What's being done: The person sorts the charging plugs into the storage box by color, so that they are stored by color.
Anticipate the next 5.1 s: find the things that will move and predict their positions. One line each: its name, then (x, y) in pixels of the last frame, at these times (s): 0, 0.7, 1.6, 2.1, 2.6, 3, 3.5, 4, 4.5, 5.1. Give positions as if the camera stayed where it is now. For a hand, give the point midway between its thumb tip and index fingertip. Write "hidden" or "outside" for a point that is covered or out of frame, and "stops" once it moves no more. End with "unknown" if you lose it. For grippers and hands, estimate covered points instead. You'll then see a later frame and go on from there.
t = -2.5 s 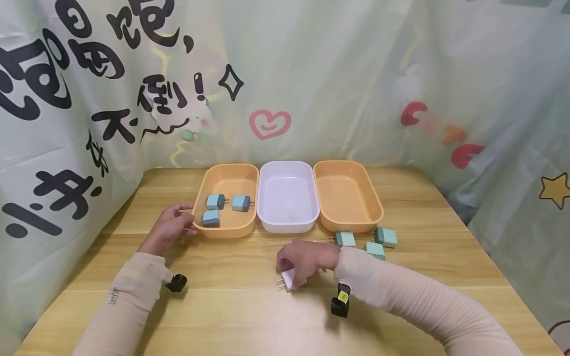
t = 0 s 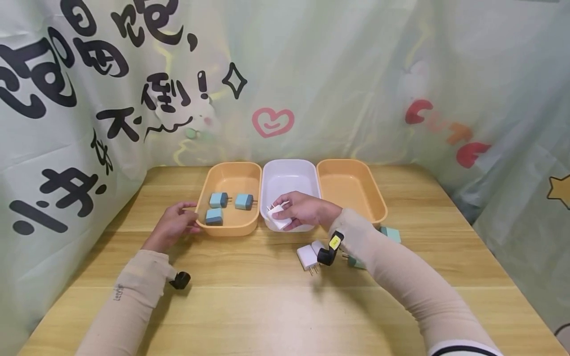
white charging plug: (279, 217) (278, 200) (277, 203) (275, 206) stops
right hand: (276, 214) (281, 196) (282, 198) (283, 202) (287, 197) (291, 193) (296, 196) (301, 208) (309, 225) (321, 231)

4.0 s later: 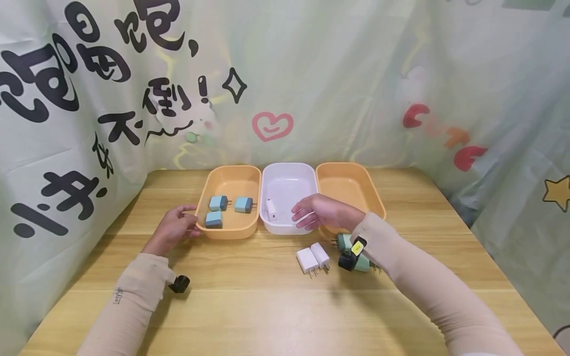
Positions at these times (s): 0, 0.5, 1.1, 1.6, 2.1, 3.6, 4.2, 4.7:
white charging plug: (320, 254) (320, 254) (320, 254) (320, 254) (319, 254) (320, 249) (317, 240) (312, 228)
right hand: (300, 210) (308, 227) (320, 234) (325, 237) (320, 241) (324, 245) (321, 236) (316, 224)

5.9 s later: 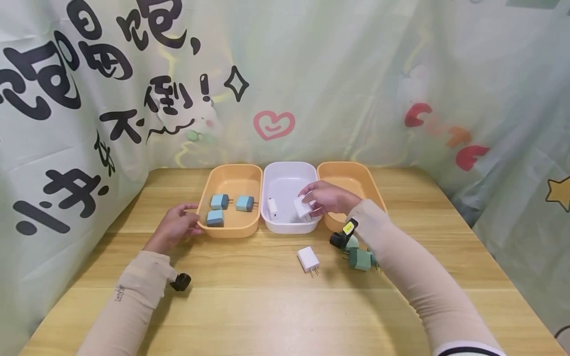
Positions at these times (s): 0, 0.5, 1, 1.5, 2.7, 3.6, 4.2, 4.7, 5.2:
white charging plug: (303, 206) (296, 200) (289, 198) (286, 204) stops
right hand: (305, 200) (299, 195) (293, 194) (290, 200) (300, 187) (307, 198) (311, 216) (312, 232) (311, 243)

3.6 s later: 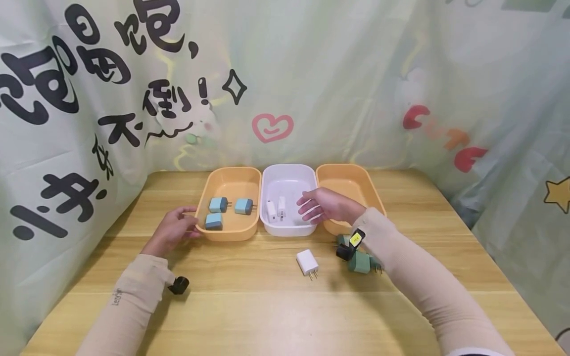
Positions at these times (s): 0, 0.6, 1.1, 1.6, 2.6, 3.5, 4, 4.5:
white charging plug: (307, 262) (307, 262) (307, 262) (307, 262) (306, 264) (303, 265) (302, 255) (300, 243)
right hand: (306, 200) (309, 218) (311, 234) (310, 246) (310, 265) (306, 262) (303, 255) (299, 242)

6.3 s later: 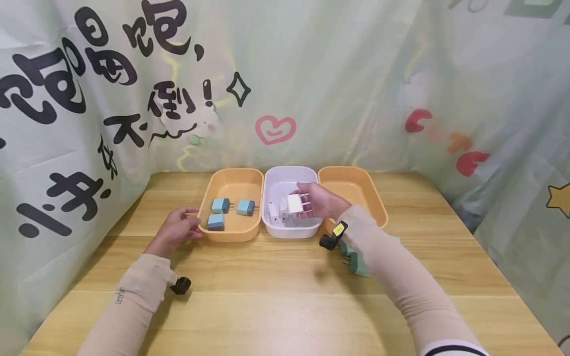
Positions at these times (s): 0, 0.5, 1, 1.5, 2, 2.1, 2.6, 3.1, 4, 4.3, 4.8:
white charging plug: (295, 204) (293, 197) (292, 194) (292, 194) (291, 197) (289, 197) stops
right hand: (298, 192) (298, 185) (298, 181) (298, 181) (299, 182) (299, 181) (305, 175) (309, 176) (338, 189) (352, 193) (374, 197)

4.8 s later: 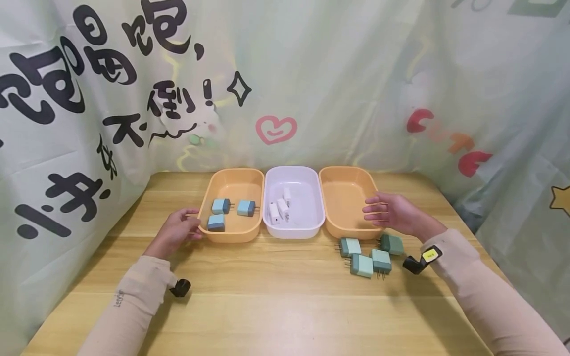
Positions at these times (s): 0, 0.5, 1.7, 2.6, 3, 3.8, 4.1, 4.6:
green charging plug: (391, 244) (391, 244) (391, 244) (392, 244) (392, 244) (395, 246) (399, 239) (403, 232)
right hand: (376, 198) (394, 203) (406, 225) (397, 242) (398, 244) (397, 245) (399, 237) (405, 229)

